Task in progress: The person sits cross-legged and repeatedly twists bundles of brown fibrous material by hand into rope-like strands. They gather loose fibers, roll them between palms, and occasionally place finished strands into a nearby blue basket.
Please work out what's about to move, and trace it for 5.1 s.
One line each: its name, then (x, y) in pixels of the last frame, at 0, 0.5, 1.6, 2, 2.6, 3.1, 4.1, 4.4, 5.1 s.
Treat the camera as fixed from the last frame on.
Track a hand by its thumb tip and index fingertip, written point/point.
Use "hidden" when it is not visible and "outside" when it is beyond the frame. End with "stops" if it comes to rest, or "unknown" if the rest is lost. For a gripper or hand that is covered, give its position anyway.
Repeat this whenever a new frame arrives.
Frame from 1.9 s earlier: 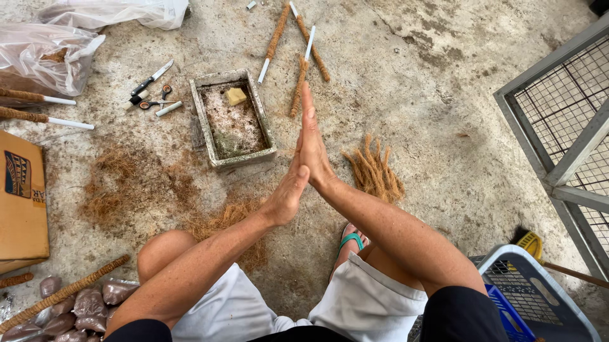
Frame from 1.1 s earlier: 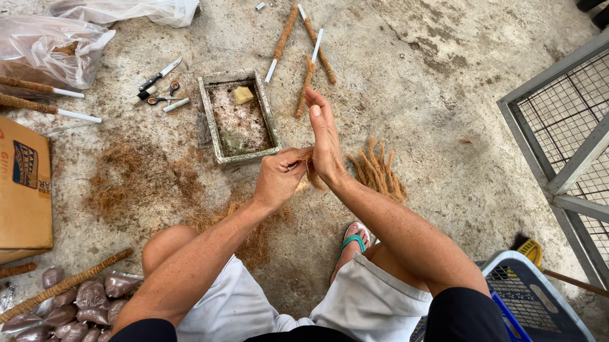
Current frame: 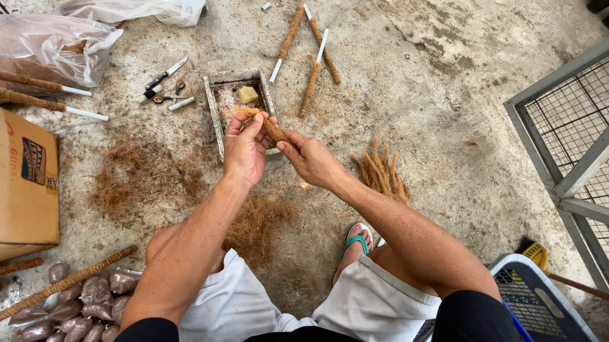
rolled brown coir fiber strand: (269, 127) (265, 132) (252, 136) (258, 133) (294, 147) (284, 158) (318, 148) (285, 123) (252, 127)
left hand: (260, 117)/(256, 113) (253, 113)/(251, 108) (235, 108)/(232, 104) (246, 109)/(247, 103) (274, 129)/(282, 113) (261, 126)/(280, 112) (317, 160)/(321, 141) (293, 145)/(293, 132) (243, 118)/(250, 105)
right hand: (279, 145)/(275, 133) (273, 151)/(283, 161) (270, 181)/(289, 191) (279, 176)/(283, 155) (294, 154)/(295, 150) (286, 166)/(279, 155) (337, 105)/(336, 83) (302, 113)/(303, 97) (265, 154)/(258, 138)

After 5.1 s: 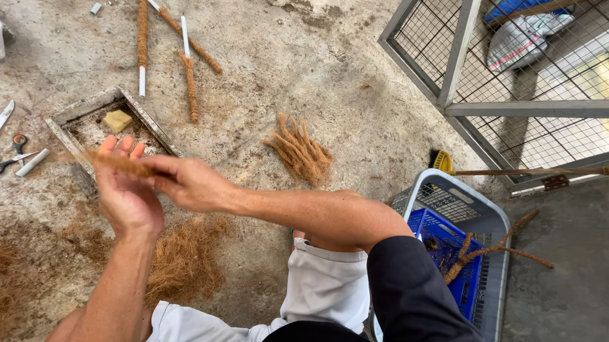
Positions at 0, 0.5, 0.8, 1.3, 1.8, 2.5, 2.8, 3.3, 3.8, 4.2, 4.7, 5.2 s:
rolled brown coir fiber strand: (122, 164) (150, 157) (192, 143) (172, 152) (171, 162) (203, 145) (212, 167) (133, 148) (118, 160) (113, 165) (111, 170) (150, 156)
left hand: (101, 160)/(109, 140) (151, 185)/(157, 138) (208, 170)/(197, 145) (178, 161)/(170, 149) (128, 155)/(142, 139) (219, 180)/(205, 150) (216, 172)/(209, 152) (149, 151)/(140, 147) (110, 153)/(112, 152) (107, 154)/(113, 153) (91, 154)/(95, 155) (144, 153)/(148, 143)
right hand: (153, 186)/(137, 173) (165, 131)/(151, 111) (194, 106)/(189, 90) (170, 139)/(166, 134) (177, 168)/(170, 172) (200, 103)/(196, 87) (189, 118)/(188, 101) (174, 171)/(167, 149) (159, 181)/(167, 178) (151, 197)/(173, 199) (156, 211)/(176, 219) (172, 183)/(167, 154)

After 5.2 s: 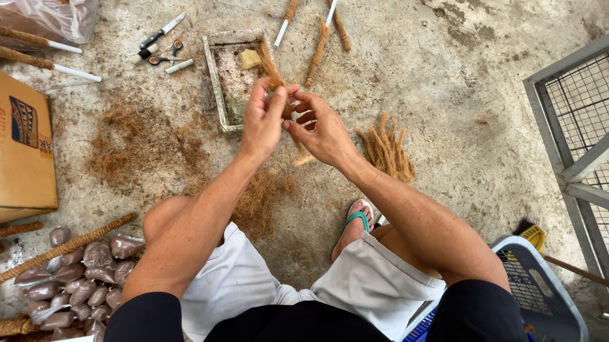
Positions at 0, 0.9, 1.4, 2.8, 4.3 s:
rolled brown coir fiber strand: (282, 95) (280, 108) (316, 104) (340, 106) (360, 90)
left hand: (279, 91)/(285, 83) (257, 85)/(270, 69) (315, 136)/(322, 107) (326, 140)/(325, 137) (333, 135)/(322, 136)
right hand: (288, 127)/(294, 100) (287, 132)/(289, 119) (340, 76)/(333, 66) (354, 90)/(353, 89) (384, 62)/(380, 71)

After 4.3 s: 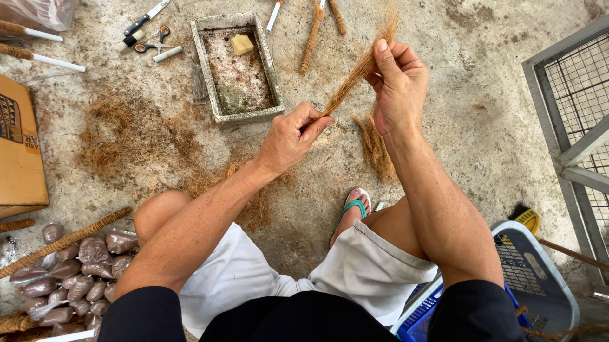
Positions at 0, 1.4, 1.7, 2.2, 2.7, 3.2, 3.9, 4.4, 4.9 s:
rolled brown coir fiber strand: (356, 74) hidden (330, 105) (312, 124) (286, 100) (275, 97) (314, 105) (282, 83) (271, 79)
left hand: (329, 123)/(317, 124) (284, 120)/(288, 79) (331, 141)/(326, 101) (300, 101)/(303, 91) (258, 83)/(256, 62) (271, 97)/(277, 75) (317, 118)/(321, 106) (266, 86)/(268, 75) (264, 94)/(290, 84)
right hand: (381, 43)/(378, 54) (307, 90)/(301, 58) (358, 60)/(358, 30) (324, 63)/(313, 54) (290, 104)/(286, 99) (291, 99)/(288, 68) (335, 63)/(326, 54) (290, 106)/(285, 98) (293, 97)/(290, 75)

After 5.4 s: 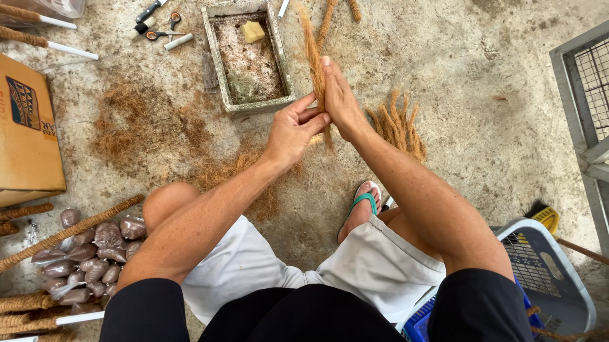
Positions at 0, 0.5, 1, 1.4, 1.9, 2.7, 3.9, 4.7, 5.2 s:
rolled brown coir fiber strand: (317, 78) (325, 65) (420, 104) hidden hidden hidden hidden hidden hidden
loose brown coir fiber clump: hidden hidden hidden hidden hidden (262, 173) (285, 100) (279, 98) (279, 77)
left hand: (325, 122)/(320, 91) (320, 107)/(304, 84) (296, 103)/(283, 81) (291, 105)/(280, 84) (270, 95)/(259, 77) (250, 96)/(237, 77) (277, 72)/(287, 64) (257, 57)/(271, 49) (295, 74)/(286, 50)
right hand: (330, 62)/(331, 59) (324, 85)/(323, 83) (420, 100)/(445, 89) (401, 105)/(415, 97) (330, 181)/(327, 164) (255, 200)/(250, 188) (296, 122)/(297, 99) (299, 144)/(298, 125) (319, 100)/(324, 66)

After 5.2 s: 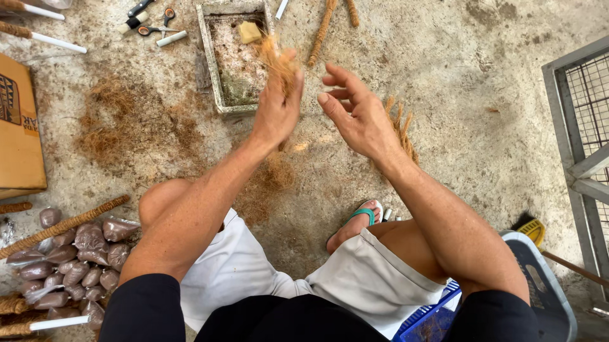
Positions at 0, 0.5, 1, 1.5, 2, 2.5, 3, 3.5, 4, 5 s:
loose brown coir fiber clump: (283, 76) (314, 109) (313, 80) (314, 98) (309, 84) (315, 102) (298, 122) (297, 112) (312, 113) (341, 116)
left hand: (299, 74)/(291, 49) (322, 123)/(314, 84) (308, 95)/(310, 95) (311, 116)/(315, 70) (307, 96)/(297, 59) (291, 92)/(285, 49) (280, 81)/(304, 62) (265, 71)/(279, 53) (282, 93)/(302, 70) (335, 132)/(338, 94)
right hand: (323, 101)/(328, 67) (323, 103)/(321, 95) (315, 108)/(318, 65) (327, 98)/(320, 89) (311, 101)/(317, 71) (332, 85)/(323, 79) (297, 111)/(295, 100) (276, 130)/(284, 87) (304, 93)/(298, 58) (373, 53)/(366, 26)

